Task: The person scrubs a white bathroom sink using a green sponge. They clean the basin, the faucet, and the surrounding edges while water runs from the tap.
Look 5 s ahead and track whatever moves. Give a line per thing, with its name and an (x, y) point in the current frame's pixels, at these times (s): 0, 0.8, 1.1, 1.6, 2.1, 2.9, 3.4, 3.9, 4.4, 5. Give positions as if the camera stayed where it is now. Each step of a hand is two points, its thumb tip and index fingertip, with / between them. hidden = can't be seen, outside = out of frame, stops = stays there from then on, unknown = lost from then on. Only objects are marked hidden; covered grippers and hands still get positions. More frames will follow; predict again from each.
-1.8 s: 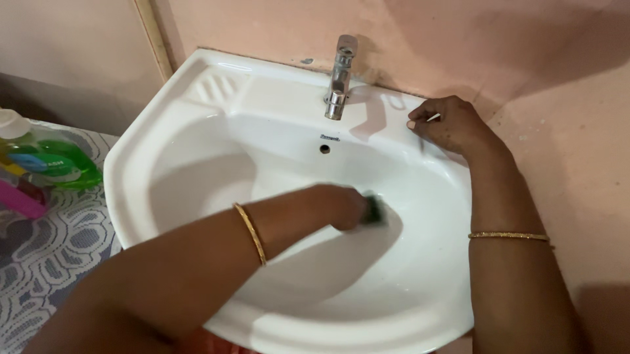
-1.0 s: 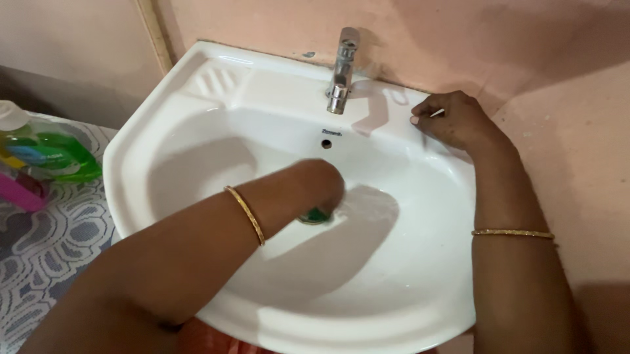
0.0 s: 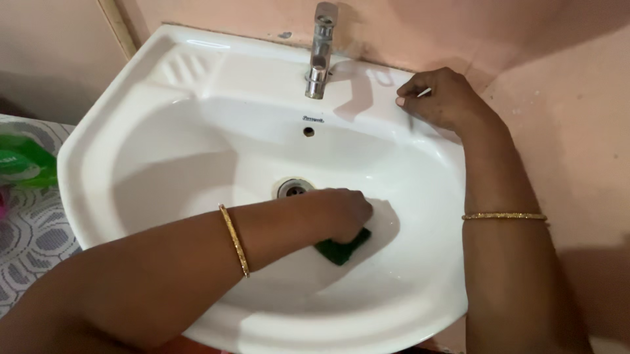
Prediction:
green scrubbing sponge: (343, 246) (374, 261) (398, 255) (410, 231) (431, 243) (423, 237) (379, 209) (393, 242) (435, 226) (433, 220)
left hand: (345, 233)/(354, 225) (407, 267)/(397, 256) (404, 261)/(390, 252) (398, 258)/(395, 252) (419, 265)/(402, 267) (403, 255)/(405, 250) (373, 238)/(368, 234) (374, 244)/(377, 239) (395, 240)/(439, 229) (395, 258)/(410, 248)
right hand: (399, 103)/(405, 97) (399, 101)/(406, 94) (398, 101)/(405, 95) (388, 115)/(390, 110) (391, 63)/(423, 7) (396, 64)/(415, 25) (395, 69)/(414, 36) (396, 68)/(409, 49) (395, 69)/(406, 54) (394, 70)/(403, 63)

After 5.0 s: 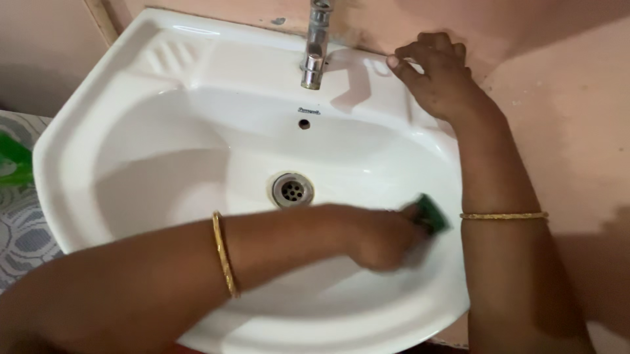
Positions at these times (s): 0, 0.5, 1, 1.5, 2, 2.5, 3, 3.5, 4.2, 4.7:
green scrubbing sponge: (429, 215) (356, 180) (336, 207) (391, 81) (408, 89) (399, 84) hidden hidden (459, 104) (409, 94)
left hand: (393, 254)/(407, 244) (317, 196)/(337, 176) (316, 70)/(325, 60) (269, 88)/(276, 88) (278, 103)/(287, 102) (280, 108)/(286, 105) stops
right hand: (390, 65)/(398, 57) (384, 151)/(377, 150) (353, 220)/(344, 198) (404, 94)/(407, 89) (408, 94)/(403, 90) (377, 100)/(394, 78) (375, 93)/(401, 67) (406, 92)/(441, 73) (383, 98)/(426, 83) (412, 106)/(404, 94)

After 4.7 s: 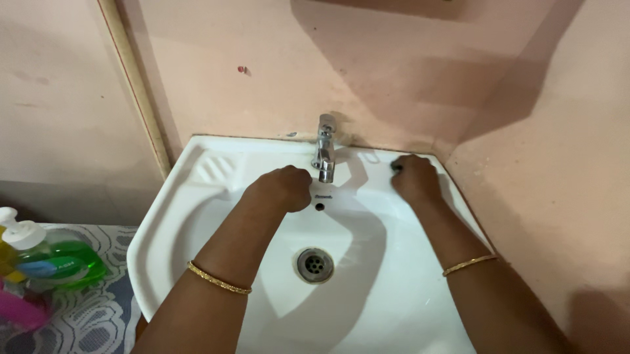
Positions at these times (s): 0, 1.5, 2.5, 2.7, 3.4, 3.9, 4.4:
green scrubbing sponge: (397, 166) (409, 167) (414, 169) (356, 166) (354, 180) (357, 184) (358, 188)
right hand: (400, 175)/(393, 166) (403, 170)/(403, 163) (412, 173)/(415, 168) (370, 178)/(360, 171) (357, 190)/(355, 175) (356, 195)/(358, 176) (360, 208)/(360, 173)

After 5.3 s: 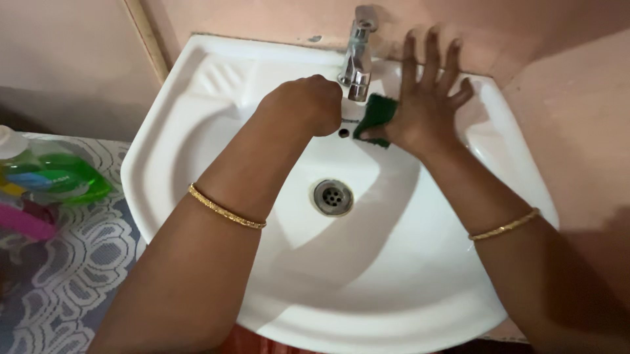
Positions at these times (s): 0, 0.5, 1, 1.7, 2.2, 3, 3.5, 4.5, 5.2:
green scrubbing sponge: (375, 120) (381, 135) (447, 40) (423, 66) (469, 95) (475, 90) (518, 190) (470, 89) (447, 94)
left hand: (322, 115)/(324, 108) (321, 117)/(323, 111) (320, 119)/(324, 112) (325, 122)/(322, 115) (322, 122)/(319, 115) (331, 127)/(321, 108) (332, 126)/(321, 103) (326, 112)/(330, 104) (326, 112)/(329, 104)
right hand: (362, 145)/(407, 39) (374, 150)/(403, 42) (456, 50)/(464, 43) (396, 89)/(413, 60) (473, 107)/(470, 96) (492, 102)/(468, 90) (547, 227)/(510, 194) (475, 97)/(458, 81) (458, 106)/(449, 85)

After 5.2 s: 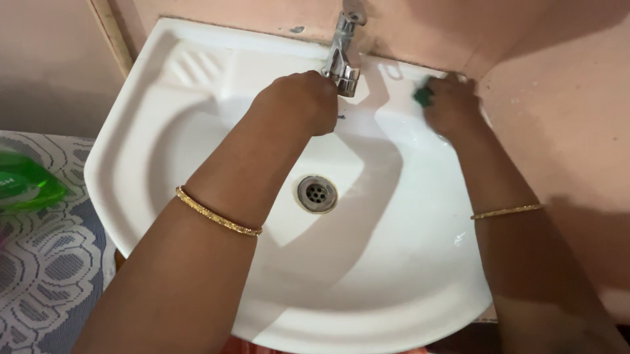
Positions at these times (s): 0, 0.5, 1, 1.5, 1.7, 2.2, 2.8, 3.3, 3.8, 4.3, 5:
green scrubbing sponge: (424, 96) (402, 86) (410, 92) (425, 92) (442, 98) (440, 97) (418, 86) (418, 89) (417, 92) (430, 92) (363, 91)
left hand: (315, 110)/(317, 103) (317, 112)/(320, 104) (322, 122)/(318, 103) (324, 125)/(317, 105) (327, 127)/(317, 104) (324, 125)/(319, 103) (324, 125)/(319, 103) (326, 127)/(316, 105) (326, 128)/(315, 105) (322, 125)/(316, 105) (317, 122)/(317, 105)
right hand: (434, 108)/(425, 88) (416, 108)/(401, 82) (426, 106)/(412, 84) (432, 98)/(420, 85) (454, 101)/(446, 88) (441, 98)/(444, 87) (425, 104)/(412, 83) (425, 101)/(417, 83) (433, 102)/(424, 84) (451, 107)/(437, 95) (390, 107)/(366, 81)

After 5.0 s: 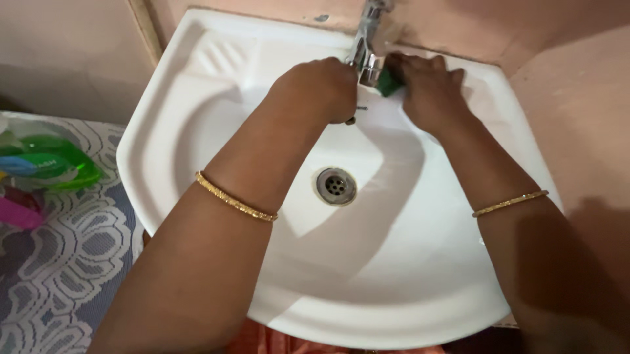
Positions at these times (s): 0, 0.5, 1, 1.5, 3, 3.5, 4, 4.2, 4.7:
green scrubbing sponge: (390, 79) (386, 77) (359, 76) (250, 33) (225, 21) (234, 32) (296, 50) (236, 30) (240, 30)
left hand: (339, 111)/(340, 93) (320, 94)/(315, 77) (358, 127)/(353, 80) (281, 68)/(250, 58) (252, 43)/(241, 27) (258, 52)/(241, 49) (289, 68)/(284, 60) (249, 54)/(239, 41) (257, 54)/(242, 47)
right hand: (418, 95)/(393, 68) (411, 95)/(397, 73) (383, 95)/(365, 85) (405, 89)/(400, 81) (411, 96)/(409, 83) stops

